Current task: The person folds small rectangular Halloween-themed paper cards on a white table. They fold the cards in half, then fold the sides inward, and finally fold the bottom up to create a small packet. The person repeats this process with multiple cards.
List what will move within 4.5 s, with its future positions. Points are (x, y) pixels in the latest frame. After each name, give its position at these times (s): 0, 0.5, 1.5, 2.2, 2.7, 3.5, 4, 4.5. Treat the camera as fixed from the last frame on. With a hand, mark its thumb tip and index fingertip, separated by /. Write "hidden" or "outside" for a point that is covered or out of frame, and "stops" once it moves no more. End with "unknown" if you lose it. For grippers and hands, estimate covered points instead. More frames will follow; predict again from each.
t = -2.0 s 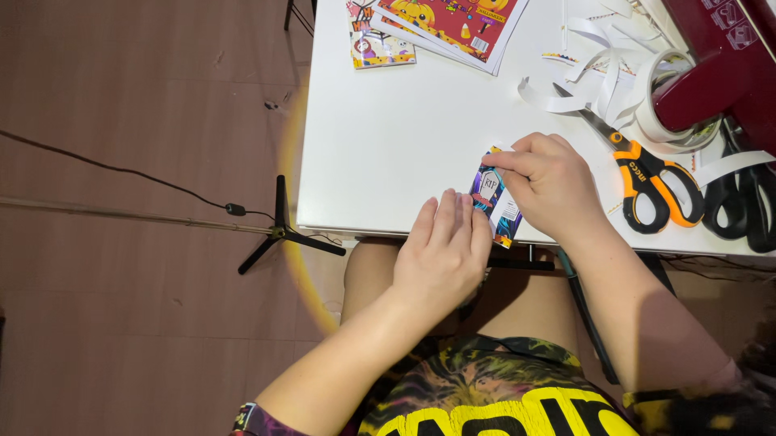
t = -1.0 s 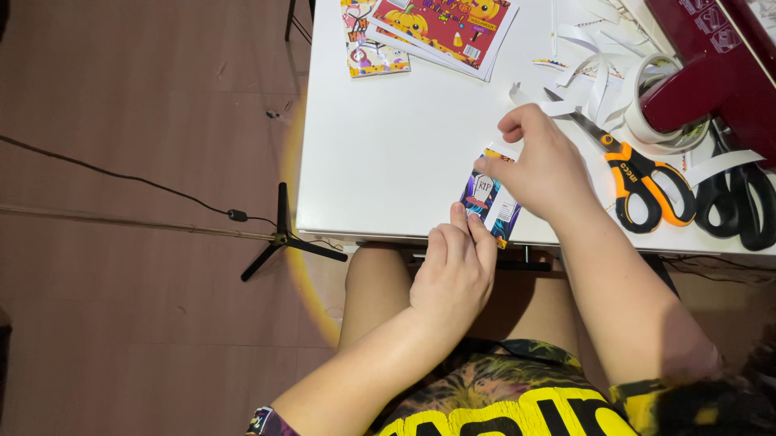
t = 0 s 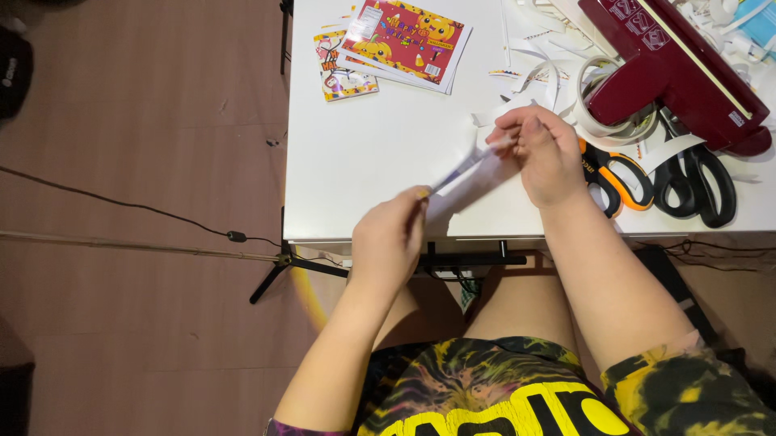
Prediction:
purple Halloween paper card: (467, 173) (452, 192) (448, 196) (449, 194) (456, 194) stops
left hand: (424, 206)/(426, 195) (445, 220)/(433, 182) (428, 200)/(435, 188) (426, 204)/(432, 185) (430, 207)/(436, 187) (435, 205)/(442, 188) (452, 229)/(441, 189) (435, 223)/(431, 192)
right hand: (533, 115)/(501, 121) (484, 184)/(457, 172) (470, 182)/(451, 178) (474, 185)/(452, 176) (464, 193)/(454, 173) (482, 170)/(496, 153) (461, 193)/(459, 176) (475, 189)/(494, 144)

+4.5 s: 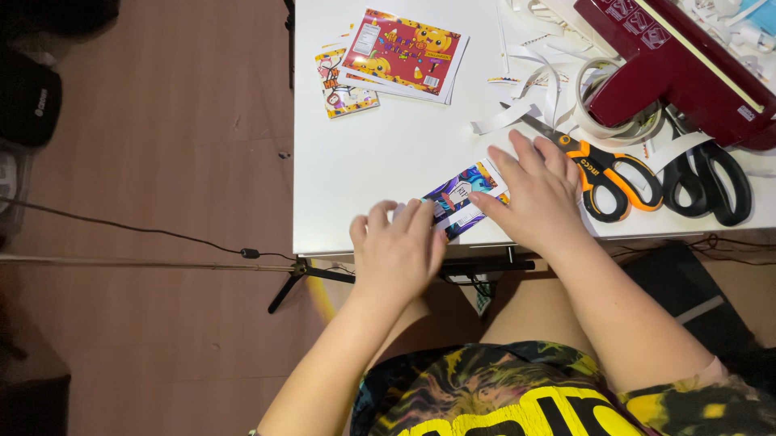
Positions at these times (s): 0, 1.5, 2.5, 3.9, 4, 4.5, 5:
purple Halloween paper card: (462, 201) (514, 264) (478, 218) (485, 222) (486, 225) (467, 217) (476, 227)
left hand: (437, 234)/(432, 204) (443, 283)/(440, 288) (444, 225)/(454, 202) (442, 235)/(460, 213) (443, 240)/(463, 216) (421, 223)/(431, 192) (463, 234)/(457, 198)
right hand: (476, 198)/(495, 152) (539, 310)/(556, 266) (496, 230)/(515, 185) (521, 221)/(522, 188) (513, 228)/(515, 186) (535, 219)/(535, 217) (487, 182)/(478, 171)

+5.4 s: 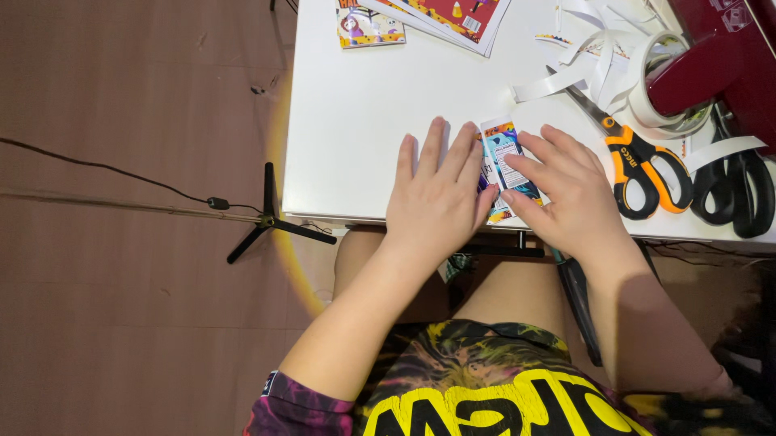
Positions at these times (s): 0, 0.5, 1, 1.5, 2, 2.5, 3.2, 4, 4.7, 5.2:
purple Halloween paper card: (500, 171) (506, 165) (510, 160) (515, 158) (519, 161) (521, 153) (516, 159) stops
left hand: (495, 185)/(477, 143) (499, 195)/(481, 142) (499, 197)/(483, 152) (502, 197)/(484, 154) (501, 201)/(485, 158) (477, 189)/(486, 140) (476, 180)/(491, 115) (481, 183)/(495, 122) (472, 177)/(485, 123) (469, 172)/(505, 132)
right hand: (507, 191)/(507, 160) (515, 191)/(520, 151) (560, 158)/(555, 140) (560, 158)/(564, 139) (563, 156)/(591, 128) (520, 188)/(533, 134) (518, 195)/(510, 159) (508, 198)/(505, 158) (504, 186)/(501, 154) (503, 187)/(497, 137)

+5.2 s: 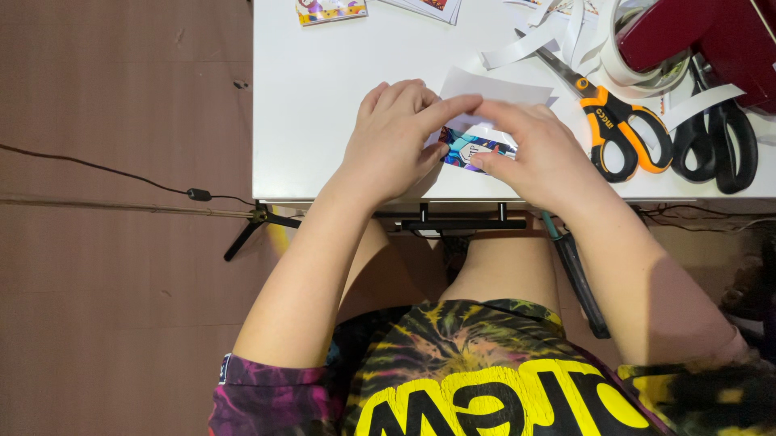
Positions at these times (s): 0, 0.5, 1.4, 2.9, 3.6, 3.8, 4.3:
left hand: (442, 144)/(472, 99) (444, 148)/(462, 130) (478, 210)/(500, 169) (456, 186)/(486, 158) (454, 190)/(485, 157) (453, 192)/(484, 157) (416, 186)/(426, 141)
right hand: (476, 157)/(466, 106) (529, 170)/(493, 178) (531, 160)/(507, 155) (491, 147)/(471, 129) stops

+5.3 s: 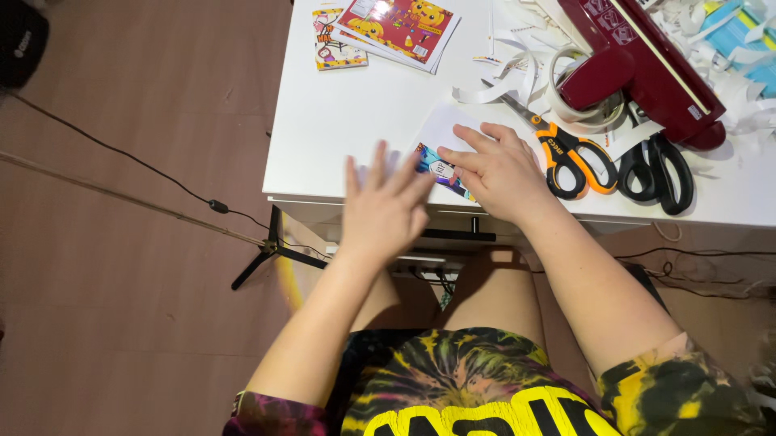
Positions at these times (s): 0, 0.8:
left hand: (418, 206)/(433, 175) (398, 187)/(410, 157)
right hand: (461, 167)/(441, 154) (456, 193)/(449, 157)

